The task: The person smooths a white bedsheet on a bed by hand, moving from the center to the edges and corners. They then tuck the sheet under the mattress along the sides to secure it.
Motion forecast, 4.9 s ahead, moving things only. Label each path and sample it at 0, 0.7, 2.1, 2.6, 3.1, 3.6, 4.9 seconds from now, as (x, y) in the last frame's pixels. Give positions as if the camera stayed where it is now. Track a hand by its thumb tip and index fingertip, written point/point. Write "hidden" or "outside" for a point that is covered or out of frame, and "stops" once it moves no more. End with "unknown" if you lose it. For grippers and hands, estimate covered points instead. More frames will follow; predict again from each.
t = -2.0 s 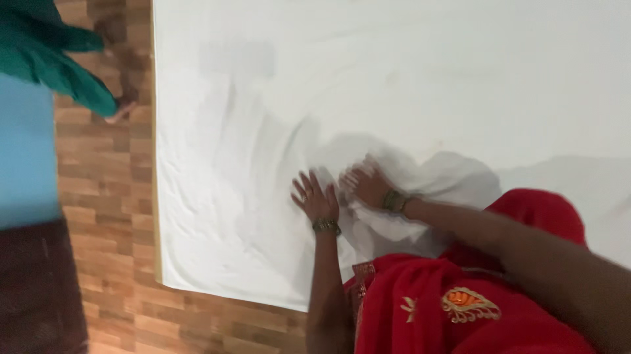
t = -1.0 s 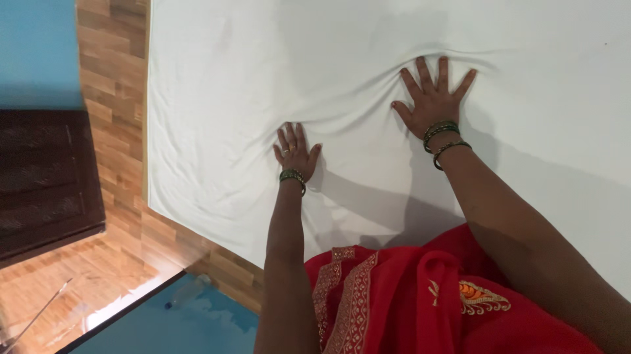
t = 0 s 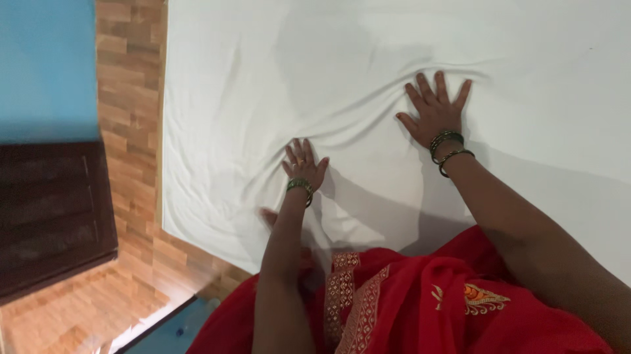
white bedsheet: (380, 113) (370, 104) (317, 52) (328, 37) (358, 14) outside outside
left hand: (326, 159)/(302, 140) (345, 100)/(325, 72) (304, 16)/outside (303, 19)/outside (303, 24)/outside outside outside
right hand: (399, 115)/(409, 85) (404, 114)/(414, 86) (373, 16)/outside (373, 19)/outside (371, 24)/outside outside outside

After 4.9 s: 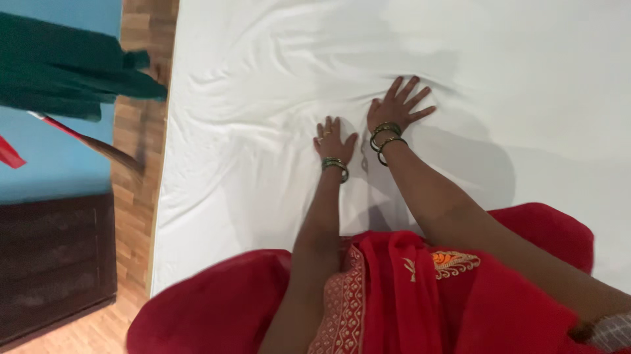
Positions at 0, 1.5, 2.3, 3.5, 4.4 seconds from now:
white bedsheet: (394, 128) (406, 141) (410, 143) (377, 108) (322, 81)
left hand: (355, 134)/(336, 118) (402, 101)/(390, 88) (426, 75)/(413, 49) (409, 27)/(394, 2) (304, 39)/(296, 17)
right hand: (376, 104)/(403, 80) (449, 97)/(465, 79) (477, 83)/(505, 64) (446, 38)/(472, 13) (359, 57)/(364, 31)

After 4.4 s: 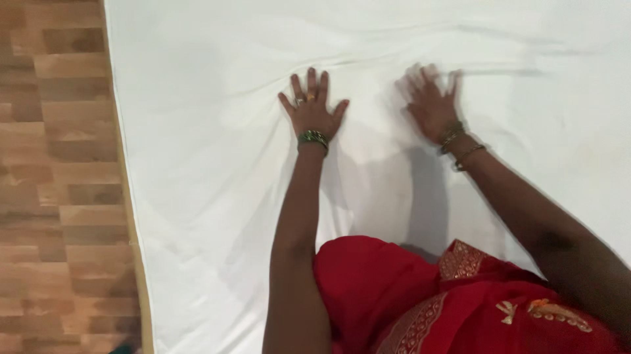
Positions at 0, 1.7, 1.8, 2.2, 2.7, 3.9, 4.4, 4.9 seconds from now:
white bedsheet: (370, 143) (312, 161) (315, 157) (308, 148) (324, 140) outside outside outside
left hand: (346, 101)/(323, 74) (247, 122)/(212, 109) (247, 118)/(212, 107) (249, 115)/(208, 103) (235, 104)/(208, 108) (340, 328)/(318, 307) (342, 324)/(315, 304) (344, 321)/(315, 303)

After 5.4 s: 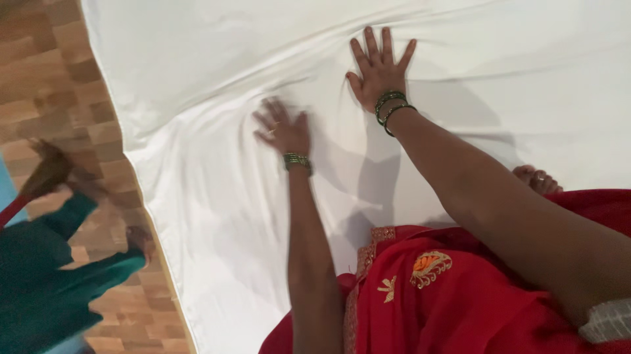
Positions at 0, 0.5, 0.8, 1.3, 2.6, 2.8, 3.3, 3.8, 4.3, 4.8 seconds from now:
white bedsheet: (350, 138) (380, 144) (414, 65) (417, 65) (423, 57) (429, 45) (410, 49) (393, 34) (384, 52) (332, 68)
left hand: (307, 110)/(278, 95) (350, 96)/(326, 82) (350, 97)/(325, 82) (352, 98)/(328, 83) (409, 3)/outside outside outside outside (340, 3)/outside (288, 16)/(254, 1)
right hand: (349, 73)/(354, 39) (350, 71)/(355, 37) (350, 71)/(355, 37) (355, 67)/(359, 35) (453, 10)/outside outside outside outside outside (338, 33)/outside

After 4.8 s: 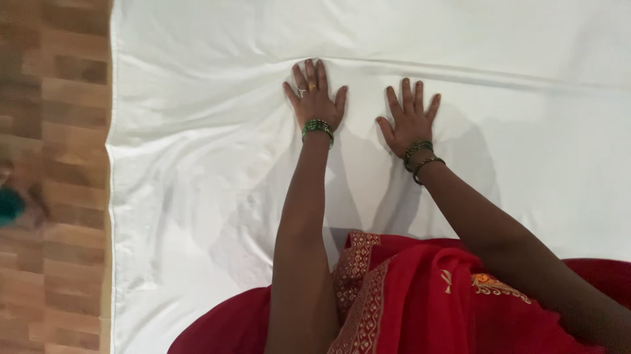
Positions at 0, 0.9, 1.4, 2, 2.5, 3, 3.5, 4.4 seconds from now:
white bedsheet: (365, 143) (351, 123) (323, 153) (270, 129) outside outside outside outside
left hand: (343, 88)/(317, 63) (339, 98)/(316, 57) (316, 85)/(303, 57) (194, 94)/(165, 89) outside outside outside outside
right hand: (380, 118)/(391, 88) (343, 74)/(353, 47) (331, 62)/(346, 34) (226, 44)/(224, 16) outside outside outside outside

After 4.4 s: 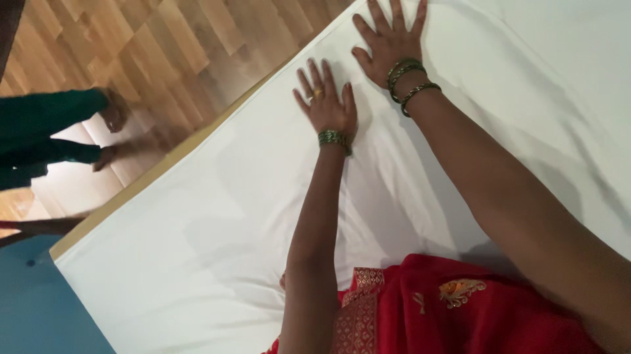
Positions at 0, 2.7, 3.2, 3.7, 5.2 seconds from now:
white bedsheet: (394, 177) (392, 188) (402, 181) (397, 182) (249, 270)
left hand: (349, 82)/(323, 59) (371, 58)/(340, 35) (350, 74)/(318, 58) (354, 75)/(316, 62) (212, 240)/(194, 218)
right hand: (355, 50)/(359, 17) (372, 38)/(387, 40) unknown

